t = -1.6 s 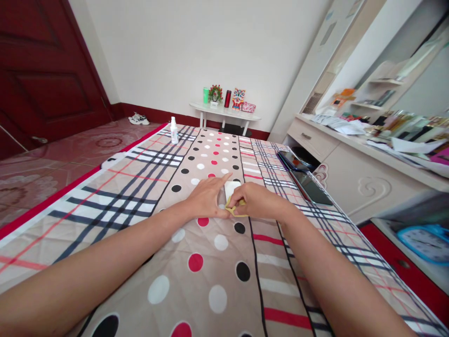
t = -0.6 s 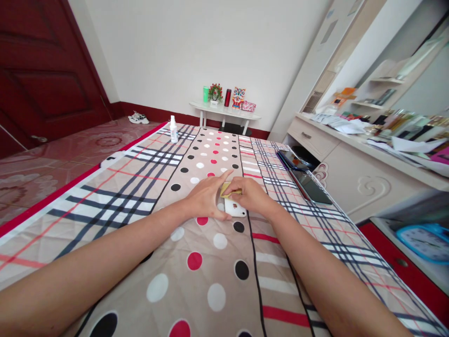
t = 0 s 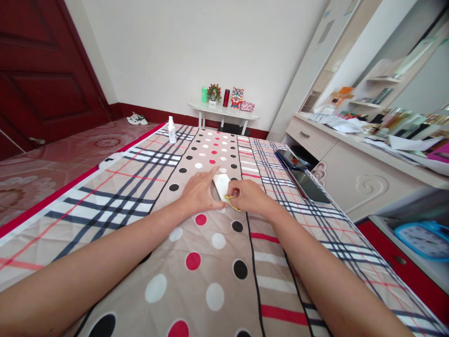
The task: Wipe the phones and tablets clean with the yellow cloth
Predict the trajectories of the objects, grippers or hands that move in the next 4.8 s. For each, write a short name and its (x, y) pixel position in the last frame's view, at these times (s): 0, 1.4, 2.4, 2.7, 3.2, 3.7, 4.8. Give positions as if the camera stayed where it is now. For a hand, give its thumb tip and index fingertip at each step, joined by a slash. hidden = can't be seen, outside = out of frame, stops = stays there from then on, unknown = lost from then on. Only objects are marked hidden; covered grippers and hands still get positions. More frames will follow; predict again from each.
yellow cloth: (231, 199) (243, 174) (237, 213) stops
small white phone: (222, 186) (231, 189) (212, 174) (223, 184) (237, 180) (258, 175) (304, 178)
left hand: (225, 204)/(220, 166) (227, 208)/(233, 168) (216, 184)/(202, 155) (228, 199)/(223, 161) (230, 196)/(229, 164) (226, 193)/(226, 165) (224, 190)/(225, 165)
right hand: (233, 200)/(229, 198) (243, 177)/(237, 175) (228, 198)/(237, 206) (222, 184)/(226, 177) (242, 180)/(239, 178) (254, 180)/(263, 169) (291, 180)/(315, 178)

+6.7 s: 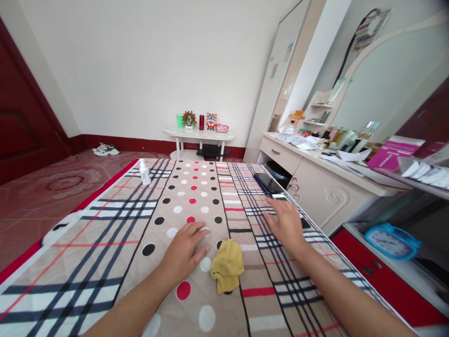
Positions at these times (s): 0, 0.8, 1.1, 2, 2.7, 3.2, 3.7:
yellow cloth: (227, 265) (227, 265) (230, 267) (235, 272) (239, 280) stops
small white phone: (281, 198) (279, 210) (244, 204) (128, 201) (141, 190) stops
large black phone: (303, 223) (273, 213) (234, 206) (107, 264) stops
slim dark phone: hidden hidden hidden (114, 209) (153, 195) stops
blue gradient phone: (268, 183) (268, 183) (268, 183) (268, 183) (255, 178) (264, 179) (240, 189)
right hand: (266, 212)/(265, 199) (271, 219)/(284, 209) (238, 218)/(245, 198) (127, 218)/(133, 194) (247, 178)/(257, 171) (259, 187)/(267, 185) (234, 194)/(237, 195)

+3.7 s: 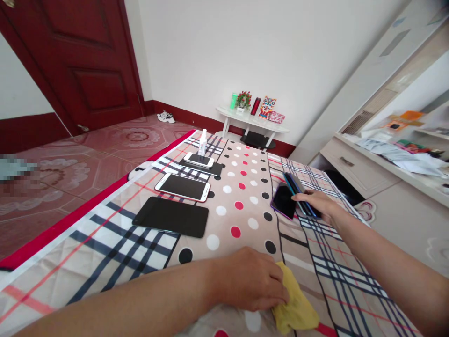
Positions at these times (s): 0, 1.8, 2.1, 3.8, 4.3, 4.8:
yellow cloth: (295, 301) (294, 304) (283, 319) outside outside (277, 270)
blue gradient phone: (302, 195) (180, 182) (180, 182) (180, 182) (180, 182) (196, 185)
purple-edged black phone: (284, 200) (201, 202) (151, 215) (171, 238) stops
teal-edged black phone: (297, 198) (178, 190) stops
left hand: (285, 309)/(288, 303) (279, 301)/(290, 303) (272, 300)/(289, 278) unknown
right hand: (294, 197)/(295, 200) (213, 223)/(209, 184) (172, 220)/(153, 196) (294, 237)/(288, 232) (288, 288)/(281, 273) (276, 240)/(274, 241)

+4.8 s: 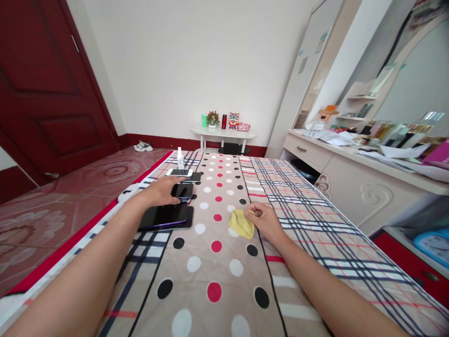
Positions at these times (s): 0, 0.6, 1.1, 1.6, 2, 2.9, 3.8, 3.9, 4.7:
yellow cloth: (242, 224) (239, 221) (240, 221) (241, 220) (249, 210) (261, 201) (236, 219) (229, 224) (248, 202)
blue gradient phone: (179, 191) (175, 190) (176, 189) (176, 189) (195, 182) (242, 217) (244, 214) (245, 212) (241, 219)
left hand: (180, 199)/(186, 179) (172, 200)/(176, 176) (174, 199)/(176, 175) (174, 199)/(176, 175) (194, 196)/(196, 167) (237, 240)/(239, 198) (235, 242)/(230, 196) (234, 240)/(230, 195) (237, 238)/(228, 189)
right hand: (245, 210)/(245, 213) (240, 223)/(239, 214) (240, 222)/(239, 215) (241, 221)/(239, 214) (248, 209)/(248, 205) (261, 199)/(262, 198) (238, 222)/(229, 222) (232, 228)/(222, 228) (253, 207)/(246, 207)

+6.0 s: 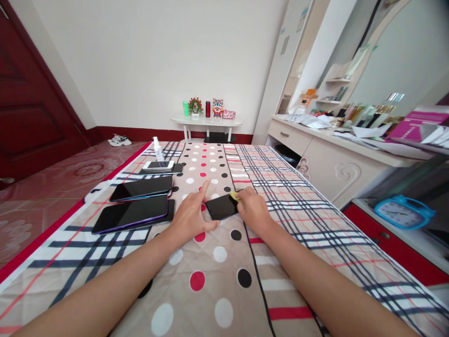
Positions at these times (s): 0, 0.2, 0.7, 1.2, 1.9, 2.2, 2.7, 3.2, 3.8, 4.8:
yellow cloth: (234, 196) (209, 208) (207, 201) (231, 190) (223, 206) (238, 194) (227, 196) (250, 184) (250, 187) (244, 184)
blue gradient phone: (224, 206) (235, 201) (235, 202) (224, 203) (228, 202) (226, 204) (223, 205) (228, 192) (229, 198) (227, 200)
left hand: (217, 222)/(210, 180) (215, 222)/(208, 180) (216, 221)/(208, 177) (212, 214)/(202, 173) (212, 214)/(204, 175) (213, 216)/(205, 176) (215, 215)/(216, 187) (214, 205)/(207, 187) (212, 209)/(209, 180) (213, 210)/(202, 176)
right hand: (241, 201)/(237, 199) (220, 211)/(212, 212) (213, 208)/(207, 211) (239, 195)/(232, 196) (233, 209)/(229, 206) (248, 197)/(243, 196) (235, 198)/(226, 198) (253, 186)/(248, 180) (255, 194)/(253, 187) (246, 187)/(238, 193)

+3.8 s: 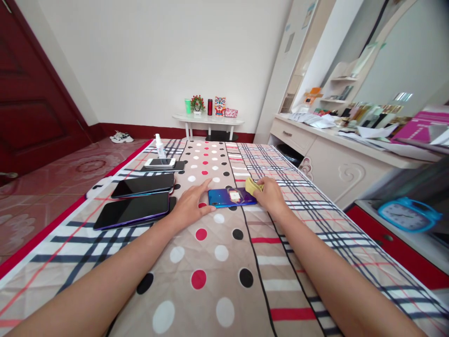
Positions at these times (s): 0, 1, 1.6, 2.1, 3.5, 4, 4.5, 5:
yellow cloth: (252, 186) (247, 183) (232, 199) hidden hidden (237, 183) (243, 185) (248, 186)
left hand: (214, 208)/(211, 178) (215, 209)/(204, 174) (213, 209)/(208, 175) (210, 212)/(209, 178) (216, 211)/(204, 170) (216, 210)/(209, 171) (215, 210)/(214, 173) (214, 205)/(212, 181)
right hand: (257, 193)/(256, 186) (249, 186)/(240, 192) (236, 201)/(235, 201) unknown

